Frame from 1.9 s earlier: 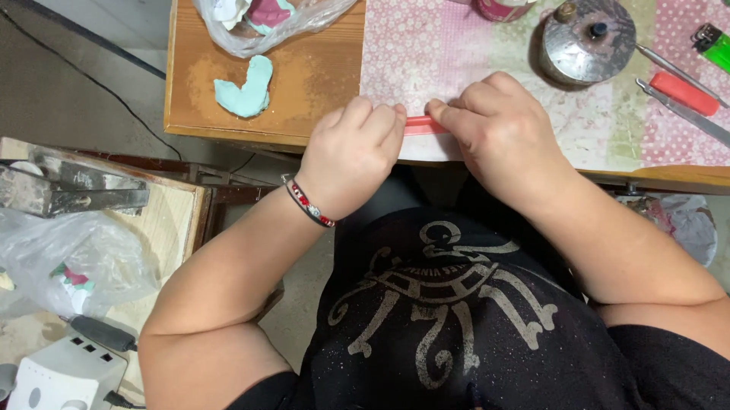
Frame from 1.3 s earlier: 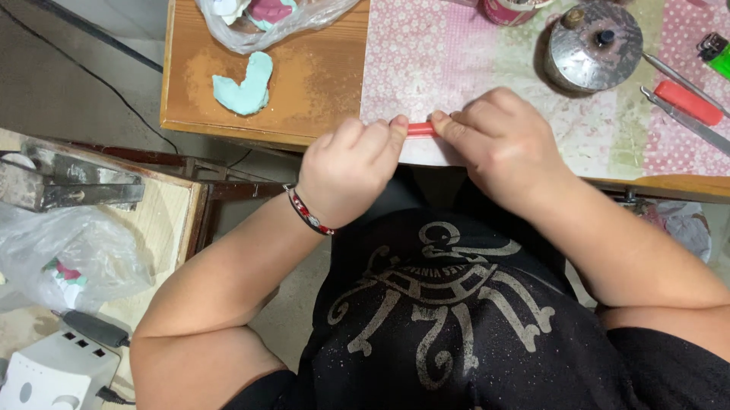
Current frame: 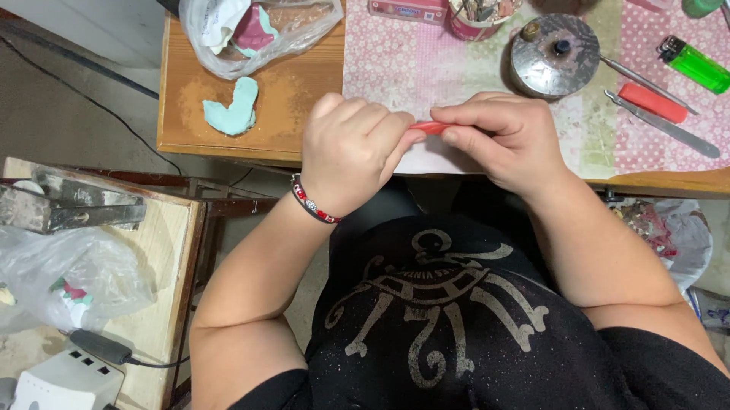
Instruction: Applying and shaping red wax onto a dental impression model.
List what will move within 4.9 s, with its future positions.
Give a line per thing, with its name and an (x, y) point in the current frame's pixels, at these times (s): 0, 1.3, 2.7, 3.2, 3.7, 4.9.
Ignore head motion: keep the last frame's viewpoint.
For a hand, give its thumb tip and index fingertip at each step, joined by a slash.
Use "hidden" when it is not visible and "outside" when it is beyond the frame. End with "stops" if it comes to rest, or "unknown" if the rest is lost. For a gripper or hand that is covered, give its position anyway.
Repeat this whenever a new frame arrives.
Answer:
long red wax roll: (429, 129) (418, 127) (430, 146) (433, 151) (439, 152) (431, 159)
left hand: (424, 129)/(401, 131) (397, 150)/(391, 117) (430, 155)/(428, 138) (420, 163)/(421, 143) (410, 155)/(405, 140) (394, 175)/(388, 154)
right hand: (443, 134)/(435, 115) (460, 115)/(453, 115) (444, 147)/(464, 146) (452, 157)/(476, 150) (456, 155)/(495, 148) (452, 164)/(477, 151)

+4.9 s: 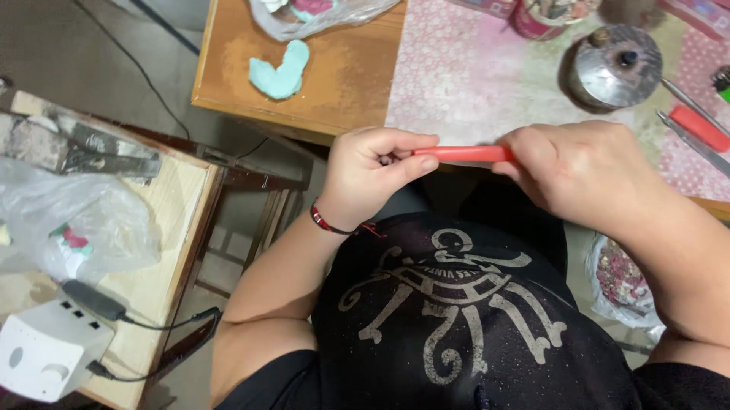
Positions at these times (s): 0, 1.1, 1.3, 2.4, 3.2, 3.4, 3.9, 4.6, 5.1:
long red wax roll: (473, 154) (464, 160) (466, 157) (486, 164) (473, 162) (474, 162) (483, 161) (479, 163) (512, 132)
teal dental model with pink plate: (313, 7) (313, 7) (313, 7) (313, 7) (313, 7) (313, 7) (313, 7) (313, 7) outside
left hand: (434, 164)/(431, 142) (470, 174)/(460, 132) (463, 165)/(446, 150) (455, 179)/(441, 154) (478, 174)/(453, 156) (467, 176)/(457, 153) (450, 174)/(448, 154) (423, 160)/(417, 149) outside
right hand: (494, 161)/(521, 152) (473, 168)/(473, 153) (476, 166)/(488, 158) (492, 176)/(534, 161) (476, 156)/(502, 150) (478, 165)/(520, 165) (498, 164)/(533, 156) (494, 171)/(518, 157) (524, 143)/(531, 130)

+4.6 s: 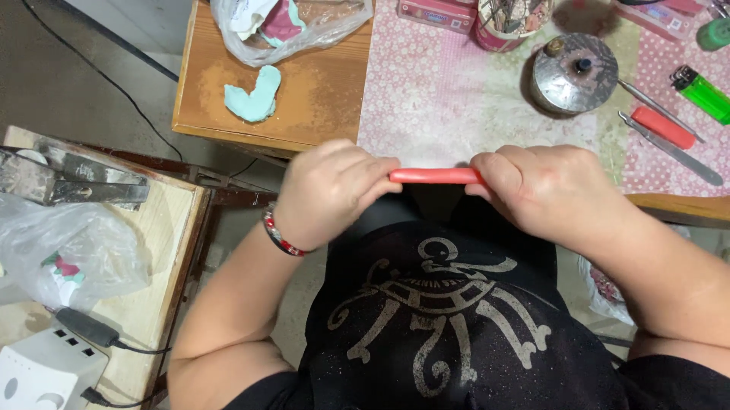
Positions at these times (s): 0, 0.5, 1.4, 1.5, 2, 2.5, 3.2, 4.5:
long red wax roll: (451, 175) (484, 143) (480, 144) (485, 138) (495, 121) (449, 109) (432, 120) (434, 117)
teal dental model with pink plate: (281, 23) (278, 18) outside outside (422, 128) (428, 140) stops
left hand: (395, 176)/(390, 165) (272, 15)/(257, 16) outside (281, 1)/outside (416, 130)/(426, 100) (434, 128)/(425, 83) (435, 134)/(418, 116) (441, 126)/(421, 106)
right hand: (467, 181)/(489, 167) (495, 153)/(502, 140) (490, 151)/(498, 141) (496, 147)/(502, 136) (509, 134)/(517, 107) (482, 97)/(473, 86) (459, 129)/(445, 108) (444, 140)/(438, 98)

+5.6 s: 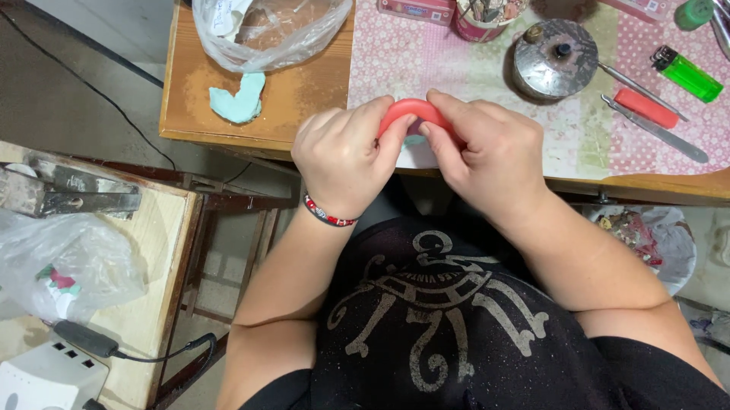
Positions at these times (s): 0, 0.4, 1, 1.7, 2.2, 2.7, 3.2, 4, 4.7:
long red wax roll: (413, 106) (409, 105) (405, 101) (408, 99) (405, 96) (408, 92) (408, 95) (410, 92) (420, 93)
teal dental model with pink plate: (414, 131) (414, 131) (407, 126) (407, 123) (411, 122) stops
left hand: (407, 112)/(389, 106) (408, 137)/(380, 128) (415, 158)/(388, 94) (410, 138)/(388, 92) (414, 150)/(386, 93) (416, 152)/(388, 88) (418, 150)/(385, 87) (411, 138)/(393, 89) (414, 148)/(410, 81)
right hand: (427, 122)/(431, 98) (423, 120)/(423, 91) (416, 112)/(412, 87) (416, 104)/(421, 93) (415, 101)/(417, 91) (423, 100)/(418, 82) (419, 99)/(416, 84) (414, 97)/(427, 97) (421, 104)/(433, 94)

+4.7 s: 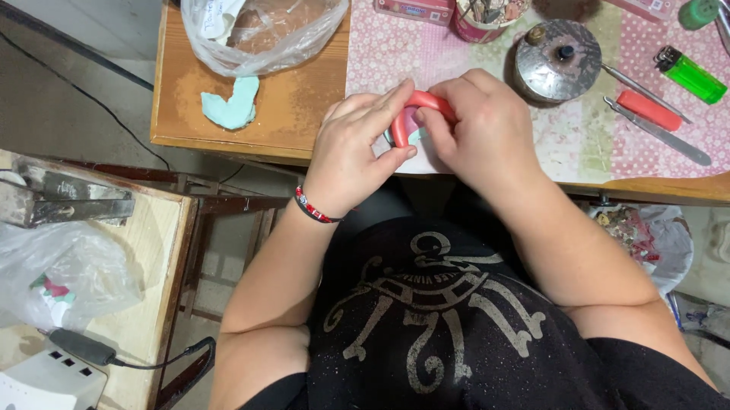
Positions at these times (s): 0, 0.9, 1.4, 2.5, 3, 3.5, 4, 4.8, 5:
long red wax roll: (420, 98) (432, 102) (429, 103) (462, 122) (532, 171) (539, 146) (561, 132) stops
teal dental model with pink plate: (411, 124) (417, 126) (420, 125) (374, 101) stops
flat steel scalpel: (659, 133) (659, 133) (659, 133) (659, 133) (659, 133) (641, 132) (614, 157) (592, 147) (589, 143)
left hand: (414, 154)/(410, 86) (417, 148)/(427, 95) (419, 148)/(425, 87) (409, 122)/(363, 51) (541, 163)/(538, 148) (545, 151)/(542, 145) (569, 147)/(543, 147) stops
right hand: (421, 109)/(433, 99) (423, 111)/(437, 105) (443, 120)/(447, 112) (478, 144)/(475, 134) (527, 156)/(538, 161) (689, 156)/(675, 137) (637, 184)/(637, 155) (607, 183)/(593, 157) (611, 182)/(592, 153)

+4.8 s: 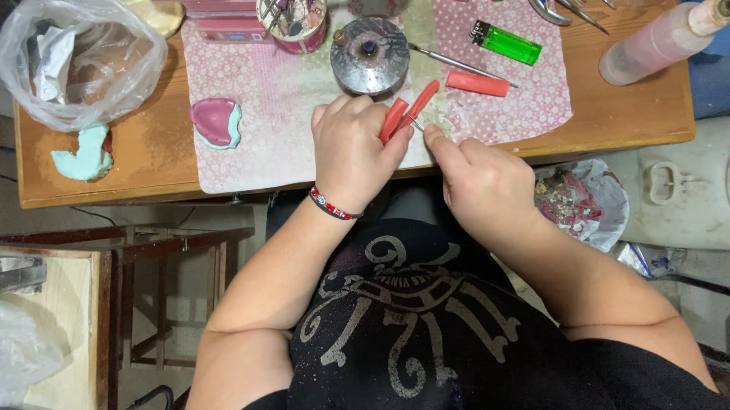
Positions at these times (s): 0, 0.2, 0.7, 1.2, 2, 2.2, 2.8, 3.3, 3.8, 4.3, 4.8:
long red wax roll: (398, 117) (397, 116) (390, 123) (429, 138) (324, 117) (317, 133) (295, 162) (295, 180) (303, 143) (303, 138) (326, 91)
flat steel scalpel: (419, 126) (414, 124) (414, 124) (513, 105) (506, 106) stops
short red wax offcut: hidden hidden (423, 95) (410, 86) (501, 11) (501, 29) stops
left hand: (407, 131)/(384, 134) (406, 130)/(384, 136) (405, 131)/(388, 133) (435, 139)/(419, 140) (356, 119)/(351, 104) (340, 141)/(339, 113) (311, 172)/(306, 153) (279, 160)/(293, 146) (337, 190)/(301, 116) (330, 180)/(313, 115) (313, 172)/(283, 89)
right hand: (449, 156)/(428, 135) (450, 155)/(426, 131) (447, 154)/(431, 135) (524, 101)/(530, 96) (515, 14)/(514, 5) (389, 118)/(385, 96) (312, 166)/(314, 146) (294, 162)/(306, 152) (318, 141)/(320, 125) (325, 135)/(329, 121) (354, 125)/(363, 112)

